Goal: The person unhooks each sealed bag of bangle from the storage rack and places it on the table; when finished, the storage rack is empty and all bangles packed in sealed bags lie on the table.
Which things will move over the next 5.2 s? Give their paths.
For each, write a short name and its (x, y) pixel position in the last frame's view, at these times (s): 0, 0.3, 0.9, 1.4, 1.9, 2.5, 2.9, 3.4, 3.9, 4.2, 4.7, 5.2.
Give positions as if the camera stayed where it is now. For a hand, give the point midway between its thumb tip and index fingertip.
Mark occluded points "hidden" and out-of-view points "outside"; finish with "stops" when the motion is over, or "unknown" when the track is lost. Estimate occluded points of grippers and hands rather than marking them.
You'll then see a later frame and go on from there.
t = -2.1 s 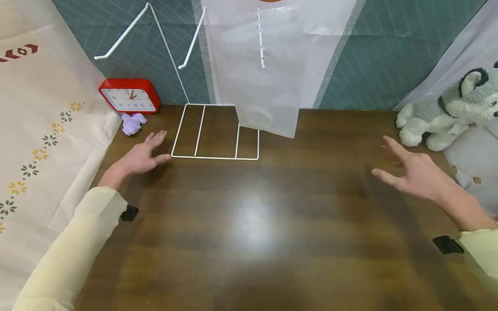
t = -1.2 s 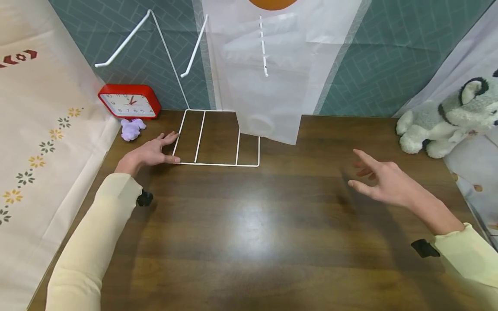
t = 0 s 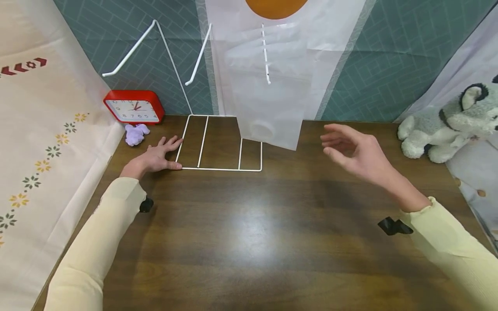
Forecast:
sealed bag with white bangle: (269, 105) (269, 105) (269, 105) (270, 105) (269, 106) (269, 114) (272, 120) (285, 125) (345, 137) (373, 141) (392, 158) (386, 151)
right hand: (323, 140) (317, 103) (299, 74) (285, 69) (280, 67) (283, 72) (288, 79) (311, 82) (383, 99) (410, 109) (427, 122) (416, 112)

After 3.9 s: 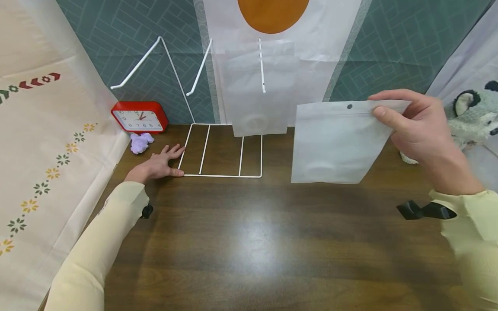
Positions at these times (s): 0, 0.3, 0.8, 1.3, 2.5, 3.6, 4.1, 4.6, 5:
sealed bag with white bangle: (339, 143) (368, 146) (388, 161) (383, 154) (374, 154) (366, 156) (364, 155) stops
right hand: (373, 105) (400, 114) (420, 127) (410, 118) (388, 120) (375, 127) (370, 128) (371, 124) (358, 114)

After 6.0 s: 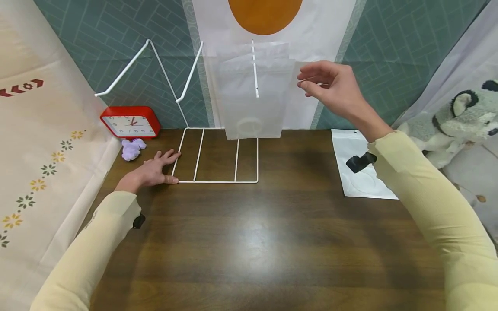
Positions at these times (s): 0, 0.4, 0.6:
right hand: (298, 79) (294, 73) (293, 71)

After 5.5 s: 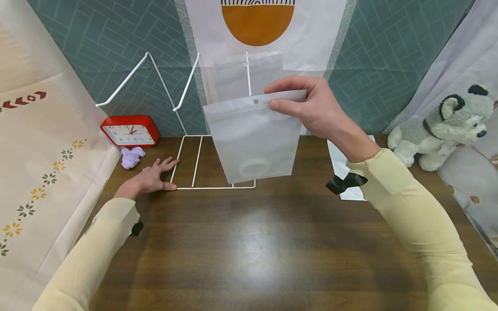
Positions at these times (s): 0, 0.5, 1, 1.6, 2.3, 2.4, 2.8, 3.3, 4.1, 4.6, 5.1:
sealed bag with white bangle: (255, 139) (283, 151) (303, 162) (313, 171) (312, 164) (311, 163) (308, 165) stops
right hand: (267, 98) (298, 114) (322, 132) (333, 142) (326, 127) (324, 126) (319, 128) (315, 130) (310, 135) (307, 134) (306, 133)

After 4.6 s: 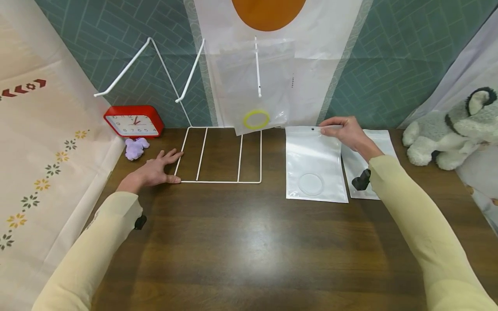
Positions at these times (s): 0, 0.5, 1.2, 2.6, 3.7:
right hand: (318, 128) (316, 127) (316, 125) (318, 123) (299, 53)

